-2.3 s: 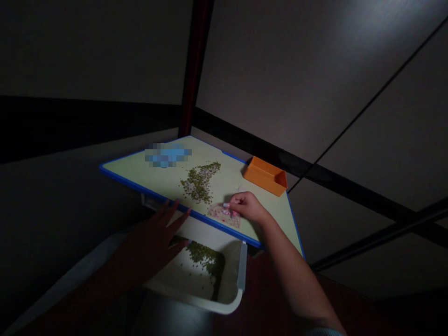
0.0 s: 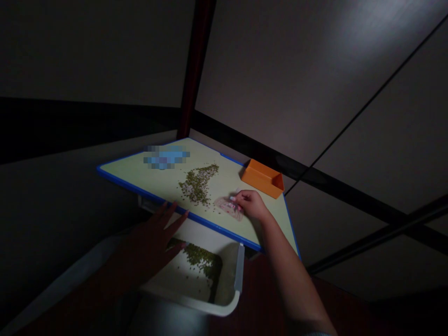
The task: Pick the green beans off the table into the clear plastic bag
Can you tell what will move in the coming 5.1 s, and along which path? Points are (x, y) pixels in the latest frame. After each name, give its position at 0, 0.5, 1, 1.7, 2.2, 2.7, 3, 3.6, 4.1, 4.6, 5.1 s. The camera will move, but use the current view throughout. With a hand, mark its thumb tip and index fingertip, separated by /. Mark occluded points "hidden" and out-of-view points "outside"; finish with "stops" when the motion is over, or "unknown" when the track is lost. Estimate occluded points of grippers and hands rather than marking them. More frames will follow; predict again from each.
clear pink plastic protractor: (229, 207) (234, 214) (235, 214) (235, 215) (235, 216) (236, 216) (235, 218) (234, 217) (234, 217) (234, 216) (230, 214)
right hand: (231, 198)/(237, 205) (233, 206)/(241, 210) (233, 207)/(242, 211) (233, 207)/(241, 211) (234, 208)/(241, 213) (233, 211)/(240, 215) (233, 210)/(240, 215) (232, 211)/(240, 215) (233, 209)/(241, 214) (231, 208)/(241, 213) (230, 206)/(240, 211)

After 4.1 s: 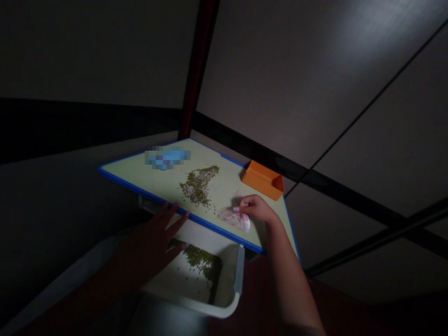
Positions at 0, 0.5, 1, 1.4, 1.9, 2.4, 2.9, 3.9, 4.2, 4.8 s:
clear pink plastic protractor: (234, 218) (234, 217) (230, 215) (228, 212) (238, 199) (239, 193) (229, 197) (179, 190) (187, 194) (201, 198)
batch of green mung beans: (198, 198) (198, 198) (198, 198) (198, 198) (198, 198) (198, 198) (198, 198) (198, 198) (197, 198) (207, 205)
right hand: (233, 211)/(241, 215) (231, 210)/(241, 214) (230, 207)/(240, 212) (230, 204)/(238, 210) (243, 195)/(244, 200) (248, 189)/(247, 194) (238, 192)/(238, 198) (179, 180)/(185, 184) (186, 184)/(191, 188) (202, 188)/(206, 193)

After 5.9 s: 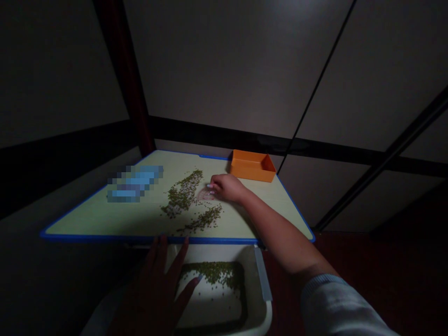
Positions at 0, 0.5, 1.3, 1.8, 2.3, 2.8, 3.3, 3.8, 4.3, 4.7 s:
clear pink plastic protractor: (206, 196) (212, 202) (222, 210) (246, 207) (245, 214) (248, 217) (244, 215) (242, 217) (241, 213) (245, 209)
right hand: (210, 187)/(212, 190) (214, 193)/(216, 197) (223, 201)/(226, 204) (245, 199)/(248, 201) (244, 209)/(246, 207) (245, 214)/(248, 211) (243, 211)/(247, 209) (239, 212)/(243, 210) (242, 207)/(245, 207) (246, 204)/(247, 204)

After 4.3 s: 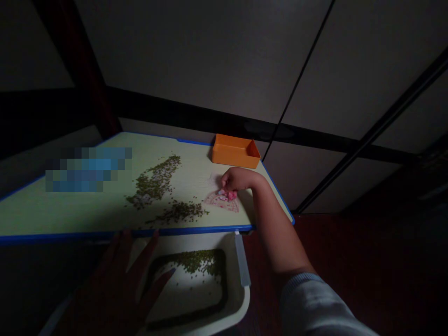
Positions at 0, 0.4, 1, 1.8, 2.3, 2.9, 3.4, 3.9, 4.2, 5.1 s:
clear pink plastic protractor: (221, 202) (226, 197) (220, 200) (221, 193) (222, 192) (218, 183) (209, 187) (209, 197) (215, 200) (230, 205)
right hand: (223, 195)/(226, 194) (227, 192)/(227, 191) (221, 194)/(224, 193) (225, 188)/(226, 188) (227, 185)/(226, 187) (220, 175)/(221, 177) (211, 178)/(212, 182) (207, 190)/(209, 193) (211, 194)/(215, 195) (225, 201)/(228, 199)

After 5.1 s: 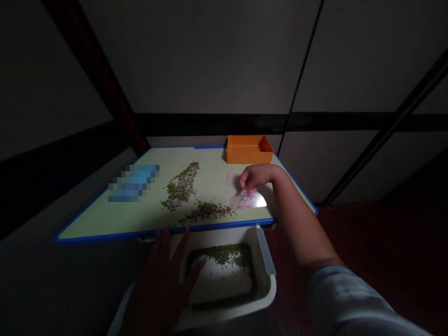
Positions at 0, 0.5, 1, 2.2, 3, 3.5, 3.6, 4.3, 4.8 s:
right hand: (243, 198)/(246, 195) (243, 204)/(247, 198) stops

